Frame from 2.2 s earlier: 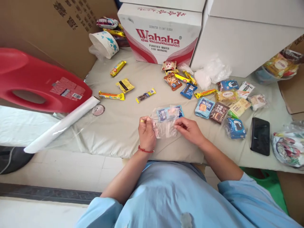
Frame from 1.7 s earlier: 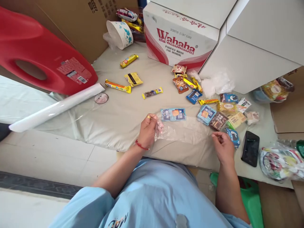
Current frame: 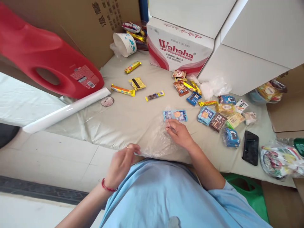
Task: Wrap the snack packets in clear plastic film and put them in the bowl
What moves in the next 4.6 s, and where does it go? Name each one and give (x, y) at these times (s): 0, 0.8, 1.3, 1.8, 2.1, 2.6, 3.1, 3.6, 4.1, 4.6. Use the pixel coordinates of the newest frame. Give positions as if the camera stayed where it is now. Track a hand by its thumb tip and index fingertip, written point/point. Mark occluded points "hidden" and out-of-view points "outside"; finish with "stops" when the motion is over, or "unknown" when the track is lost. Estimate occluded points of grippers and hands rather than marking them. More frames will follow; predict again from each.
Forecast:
clear plastic film sheet: (157, 139) (166, 136) (171, 136) (160, 143) stops
dark blue snack packet: (194, 99) (194, 99) (194, 99) (192, 98) (193, 96) (162, 131) (163, 132) (165, 137) stops
yellow packet with black stripe: (137, 84) (137, 84) (137, 84) (137, 84) (137, 84) (137, 84) (137, 84) (134, 84) (167, 118) (164, 133)
left hand: (135, 145)/(140, 149) (140, 115)/(140, 119) (156, 131)/(157, 121) (155, 133)/(156, 122) (155, 133)/(157, 122) (153, 130)/(156, 119) (151, 130)/(155, 119) stops
right hand: (166, 129)/(164, 131) (190, 131)/(191, 135) (192, 141)/(191, 144) (193, 102)/(196, 100) (193, 99)/(194, 95) (168, 138)/(158, 132) (166, 138)/(161, 132) (134, 82)/(142, 80) (165, 122)/(163, 111) (167, 138)/(162, 126)

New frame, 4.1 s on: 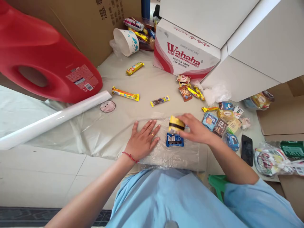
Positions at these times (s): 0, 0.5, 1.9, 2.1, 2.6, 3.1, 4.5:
clear plastic film sheet: (173, 151) (173, 151) (173, 137) (174, 137) (174, 136) (175, 135) (170, 136)
dark blue snack packet: (175, 141) (175, 141) (175, 141) (175, 141) (178, 148) (177, 147) (176, 149)
yellow packet with black stripe: (176, 125) (172, 139) (175, 141) (175, 141) (176, 139) (176, 139) (173, 140)
left hand: (158, 138)/(162, 126) (158, 138)/(161, 125) (153, 129)/(148, 134) (140, 124)/(138, 122) (168, 145)/(176, 139) (170, 143)/(176, 139) (166, 143)/(174, 141)
right hand: (176, 130)/(173, 118) (176, 145)/(170, 132) (196, 143)/(192, 142) (207, 136)/(203, 134) (183, 132)/(179, 131) (174, 121)/(173, 121) (181, 138)/(177, 139)

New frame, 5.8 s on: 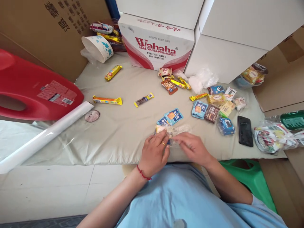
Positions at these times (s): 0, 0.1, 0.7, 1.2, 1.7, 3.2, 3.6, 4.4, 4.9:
clear plastic film sheet: (172, 132) (174, 135) (158, 131) (159, 132) (209, 128) stops
dark blue snack packet: (167, 141) (157, 133) (158, 134) (159, 135) (210, 129) stops
yellow packet with black stripe: (161, 130) (162, 131) (156, 131) (158, 132) (203, 126) (207, 125) (207, 125) (207, 125) hidden
white paper bowl with teal pattern: (98, 49) (98, 49) (98, 49) (98, 49) (98, 49) (126, 60) (151, 117) (155, 124) (151, 124)
left hand: (167, 146)/(171, 137) (167, 147)/(172, 138) (162, 149)/(170, 143) (140, 149)/(146, 147) (133, 140)/(137, 137) (131, 72)/(129, 67) (152, 127)/(154, 131) (145, 141)/(136, 127) (153, 134)/(143, 118)
right hand: (179, 141)/(171, 137) (184, 133)/(180, 127) (161, 127)/(159, 127) (160, 139)/(159, 130) (217, 127)/(214, 124) (195, 146)/(190, 143) (199, 147)/(193, 144) (151, 131)/(146, 127) (155, 127)/(149, 118)

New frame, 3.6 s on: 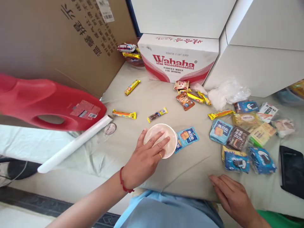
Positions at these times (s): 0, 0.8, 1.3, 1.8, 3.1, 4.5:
white paper bowl with teal pattern: (161, 141) (166, 146) (161, 147) (155, 151) (144, 153) (154, 148)
crumpled white plastic wad: hidden hidden (161, 148) (234, 94) hidden hidden
small crumpled clear plastic piece: (199, 88) (199, 88) (199, 88) (199, 88) (199, 88) (182, 130)
long orange and yellow snack bar: (124, 114) (124, 114) (124, 114) (124, 114) (124, 114) (138, 115)
left hand: (162, 152)/(163, 156) (153, 165)/(146, 148) (163, 156)/(154, 138) (152, 160)/(153, 153) (144, 164)/(143, 159) (145, 115)/(143, 109)
right hand: (217, 186)/(210, 180) (161, 153)/(157, 146) (164, 154)/(159, 142) (232, 101)/(249, 88) (197, 88)/(200, 85) (184, 134)/(183, 136)

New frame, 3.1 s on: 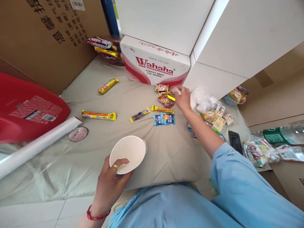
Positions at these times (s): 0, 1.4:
white paper bowl with teal pattern: (128, 155) (139, 148)
small crumpled clear plastic piece: (176, 91) (165, 127)
long orange and yellow snack bar: (99, 115) (115, 117)
left hand: (130, 167)/(127, 163) (126, 116)/(121, 110)
right hand: (175, 91)/(176, 88) (168, 129)/(167, 132)

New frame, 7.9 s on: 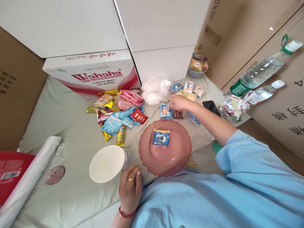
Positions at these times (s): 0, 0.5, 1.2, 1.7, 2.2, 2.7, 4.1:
wrapped light blue biscuit packet: (166, 111) (163, 112) (160, 158) (163, 154) stops
wrapped brown cocoa packet: (179, 113) (179, 113) (179, 113) (178, 110) (179, 106) (171, 137) hidden
wrapped blue cookie packet: (194, 118) (194, 118) (194, 118) (194, 118) (194, 118) (194, 118) (158, 132)
left hand: (136, 173)/(141, 167) (144, 169)/(148, 167) (143, 170)/(146, 166) (137, 167)/(140, 163) (154, 160)/(159, 159) (155, 160)/(158, 158) (156, 149)/(160, 140)
right hand: (168, 105)/(167, 102) (164, 112)/(163, 107) (157, 159)/(156, 159) (178, 109)/(184, 110) (176, 110)/(174, 103) (171, 137)/(171, 135) (159, 130)/(156, 125)

